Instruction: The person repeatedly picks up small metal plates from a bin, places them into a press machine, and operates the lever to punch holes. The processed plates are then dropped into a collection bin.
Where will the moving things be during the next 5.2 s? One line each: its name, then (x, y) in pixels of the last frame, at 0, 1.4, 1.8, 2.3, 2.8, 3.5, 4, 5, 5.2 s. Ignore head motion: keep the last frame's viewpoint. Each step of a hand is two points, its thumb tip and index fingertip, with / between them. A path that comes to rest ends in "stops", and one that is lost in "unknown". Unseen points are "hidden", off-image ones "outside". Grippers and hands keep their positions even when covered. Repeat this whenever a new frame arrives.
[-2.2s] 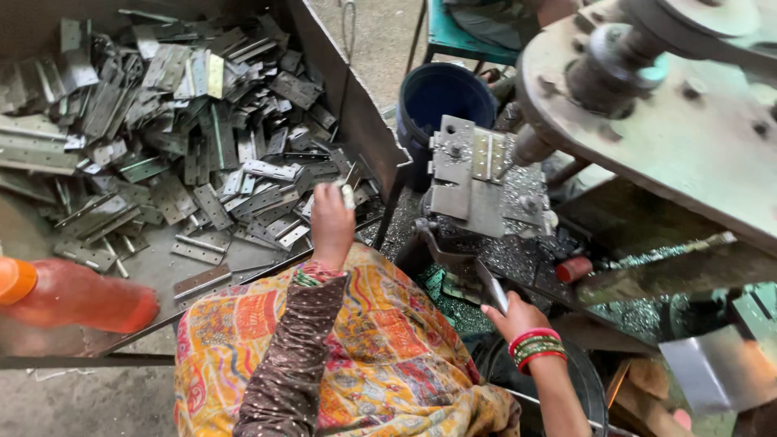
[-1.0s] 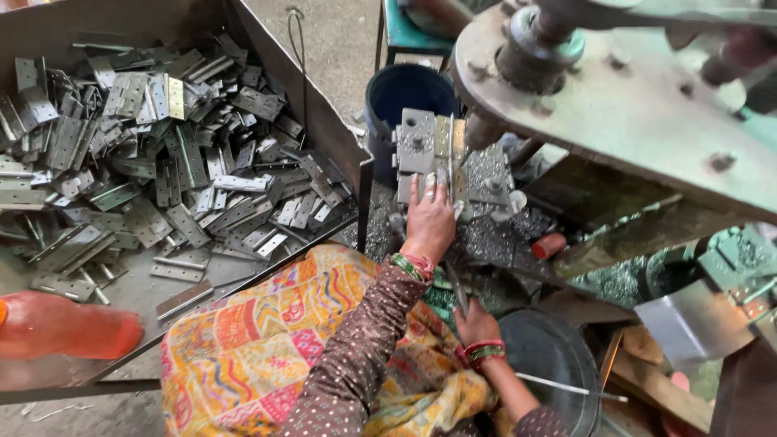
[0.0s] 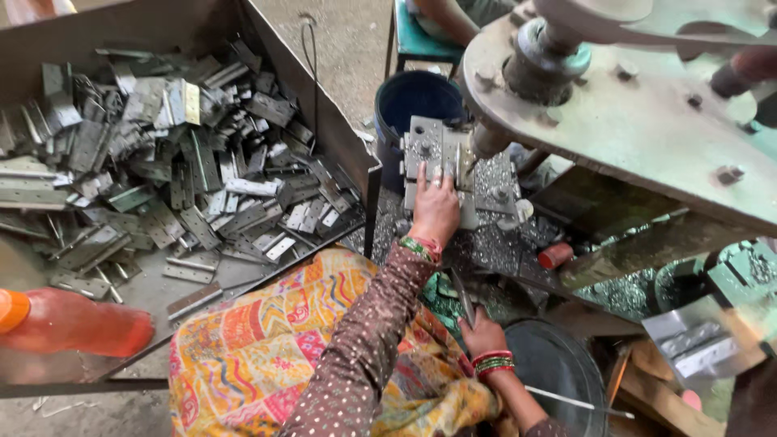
metal press lever handle: (463, 295) (471, 279) (470, 278) (463, 293) (466, 284) (465, 288) (466, 290) (482, 272) (489, 274)
small steel hinge plate: (456, 166) (462, 199) (436, 191) (454, 188) (454, 173) (458, 158) (459, 141) stops
left hand: (455, 196)/(449, 191) (475, 209)/(474, 200) (448, 218)/(429, 190) (451, 208)/(447, 190) (455, 199)/(450, 194) (454, 196)/(448, 195) (465, 189)/(458, 191) (232, 211)/(209, 184) (247, 218)/(229, 193)
right hand: (456, 313)/(473, 310) (462, 297)/(485, 300) (463, 300)/(484, 301) (459, 311)/(474, 313) (463, 307)/(483, 308) (458, 308)/(475, 308) (463, 307)/(478, 308) (480, 297)/(497, 301) (485, 299)/(501, 299)

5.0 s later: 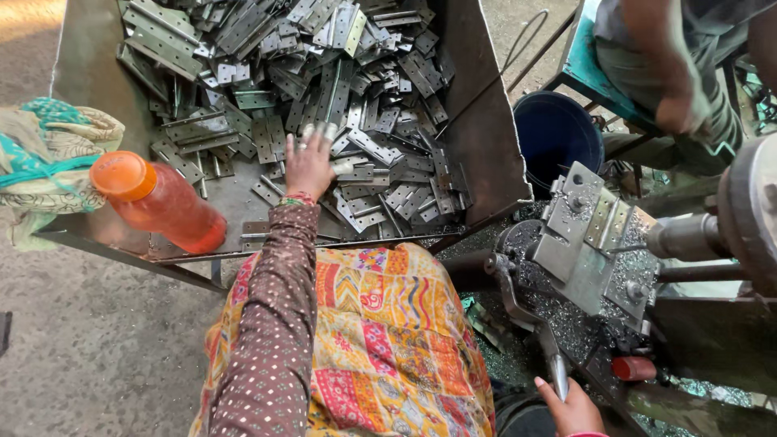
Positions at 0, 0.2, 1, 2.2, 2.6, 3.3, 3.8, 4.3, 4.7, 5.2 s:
metal press lever handle: (550, 352) (555, 358) (546, 351) (517, 361) (516, 358) (529, 357) (525, 359) (544, 355) stops
small steel hinge plate: (608, 222) (608, 222) (608, 222) (608, 222) (620, 211) hidden hidden hidden hidden hidden
small steel hinge plate: (374, 147) (374, 147) (346, 182) (589, 275) (596, 256) (602, 242) (605, 231) (604, 319) (571, 259) (585, 270)
left hand: (338, 169)/(331, 132) (349, 183)/(345, 151) (375, 200)/(383, 186) (574, 294)/(577, 277) (577, 285)/(571, 274) (583, 275)/(573, 267) (585, 265)/(573, 262) (588, 332)/(594, 324) (577, 289)/(594, 267) (582, 298)/(580, 273)
right hand: (538, 378)/(549, 388) (543, 382)/(554, 388) (532, 374)/(552, 382) (504, 378)/(520, 389) (503, 379)/(520, 383) (515, 376)/(536, 386) (512, 377)/(528, 388) (531, 371)/(550, 381) (532, 374)/(550, 386) (526, 376)/(545, 387)

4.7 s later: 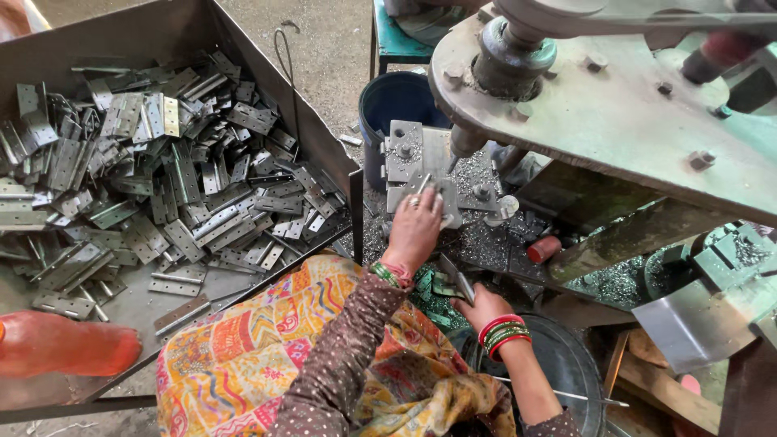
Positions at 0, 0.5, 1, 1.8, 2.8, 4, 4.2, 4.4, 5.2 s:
metal press lever handle: (459, 279) (459, 282) (456, 284) (450, 296) (455, 283) (469, 272) (467, 281) (462, 280) (459, 276)
small steel hinge plate: (422, 191) (438, 193) (437, 190) (435, 176) (435, 147) stops
small steel hinge plate: hidden hidden hidden hidden hidden (232, 249) (252, 241) (365, 179) (439, 186)
left hand: (435, 211)/(437, 187) (441, 216)/(434, 198) (434, 212)/(429, 190) (434, 203)/(431, 198) (440, 193)/(431, 190) (238, 254)/(238, 247) (263, 246)/(256, 233) (364, 197)/(359, 178) (439, 209)/(433, 198)
right hand: (452, 299)/(476, 300) (452, 302)/(475, 303) (452, 306)/(473, 305) (446, 312)/(463, 312) (451, 308)/(470, 310) (467, 296)/(490, 291) (462, 299)/(486, 295) (459, 299)/(481, 298) (457, 299)/(476, 301)

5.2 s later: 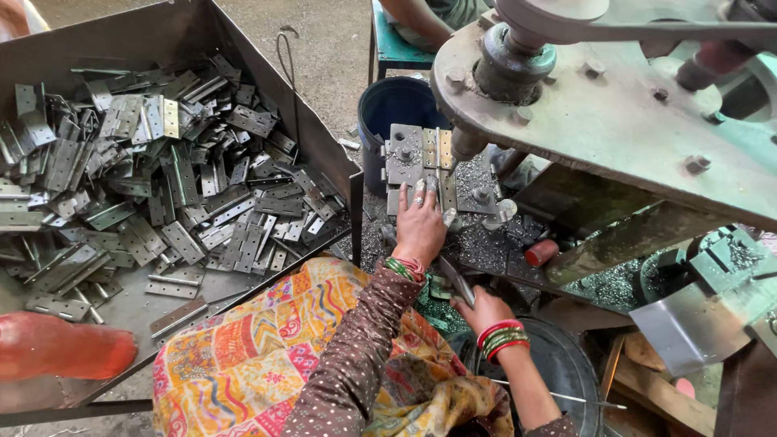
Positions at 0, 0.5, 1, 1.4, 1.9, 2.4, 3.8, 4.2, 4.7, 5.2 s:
metal press lever handle: (458, 282) (458, 278) (458, 284) (450, 296) (453, 298) (463, 280) (459, 284) (454, 299) stops
small steel hinge plate: (438, 192) (439, 179) (439, 175) (436, 166) (438, 153) (449, 222) (438, 194) (439, 193) (438, 173) (439, 162)
left hand: (438, 214)/(433, 204) (436, 208)/(430, 214) (435, 209)/(431, 212) (438, 207)/(431, 208) (435, 190)/(429, 198) (441, 243)/(440, 228) (437, 220)/(431, 207) (441, 218)/(433, 201) (437, 218)/(432, 211) (439, 207)/(433, 200)
right hand: (456, 304)/(475, 307) (456, 308)/(476, 306) (456, 311)/(476, 309) (446, 319)/(462, 320) (447, 324)/(462, 326) (454, 301)/(476, 301) (453, 305)/(476, 305) (449, 321)/(466, 320) stops

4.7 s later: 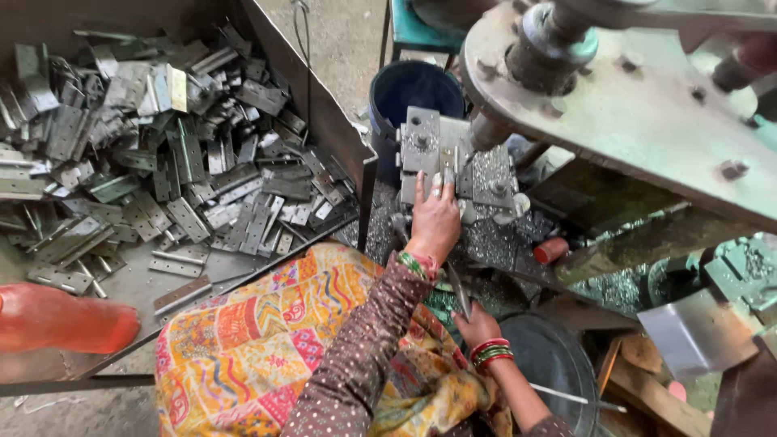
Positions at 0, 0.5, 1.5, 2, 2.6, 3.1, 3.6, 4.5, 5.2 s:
metal press lever handle: (459, 291) (459, 290) (472, 281) (474, 274) (469, 277) (469, 281) (462, 287) stops
small steel hinge plate: (455, 166) (457, 156) (456, 149) (456, 149) (456, 149) (456, 149) (456, 149) (457, 134) hidden
small steel hinge plate: hidden hidden hidden (223, 251) (453, 202) (455, 193) (456, 188) (458, 176) (459, 161)
left hand: (452, 212)/(447, 205) (455, 201)/(448, 193) (254, 233)/(224, 220) (238, 244)/(234, 237) (456, 232)/(453, 201) (456, 214)/(449, 192) (456, 207)/(452, 188) (456, 199)/(452, 190) (459, 196)/(449, 193)
right hand: (453, 310)/(469, 311) (453, 316)/(470, 312) (467, 305)/(484, 314) (468, 296)/(488, 291) (463, 296)/(484, 297) (462, 298)/(484, 302) (459, 307)/(480, 308) (455, 313)/(472, 311) (456, 312)/(472, 314)

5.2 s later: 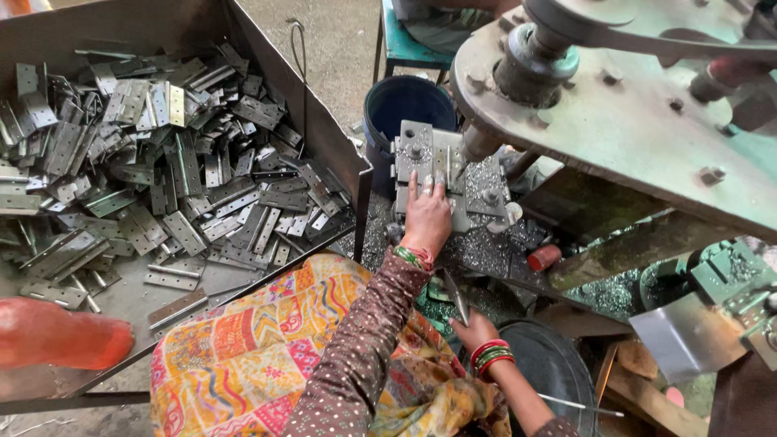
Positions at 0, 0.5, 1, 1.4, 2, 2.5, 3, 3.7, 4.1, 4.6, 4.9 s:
small steel hinge plate: (448, 168) (449, 151) (457, 229) (426, 200) (446, 197) (445, 196) (446, 192) (446, 184) (448, 184) (447, 161) (448, 153)
left hand: (450, 202)/(440, 199) (447, 197)/(439, 199) (451, 250)/(452, 238) (452, 221)/(454, 208) (449, 222)/(443, 200) (447, 217)/(440, 199) (447, 220)/(442, 206) (451, 218)/(439, 208) (449, 218)/(440, 213) (449, 209)/(438, 207) (452, 199)/(444, 196)
right hand: (451, 317)/(468, 319) (449, 320)/(464, 321) (457, 302)/(476, 303) (458, 303)/(478, 309) (456, 305)/(475, 306) (453, 310)/(472, 308) (450, 318)/(462, 314) (456, 307)/(475, 308) (450, 322)/(465, 321) (448, 321)/(465, 321) (456, 314)/(473, 316)

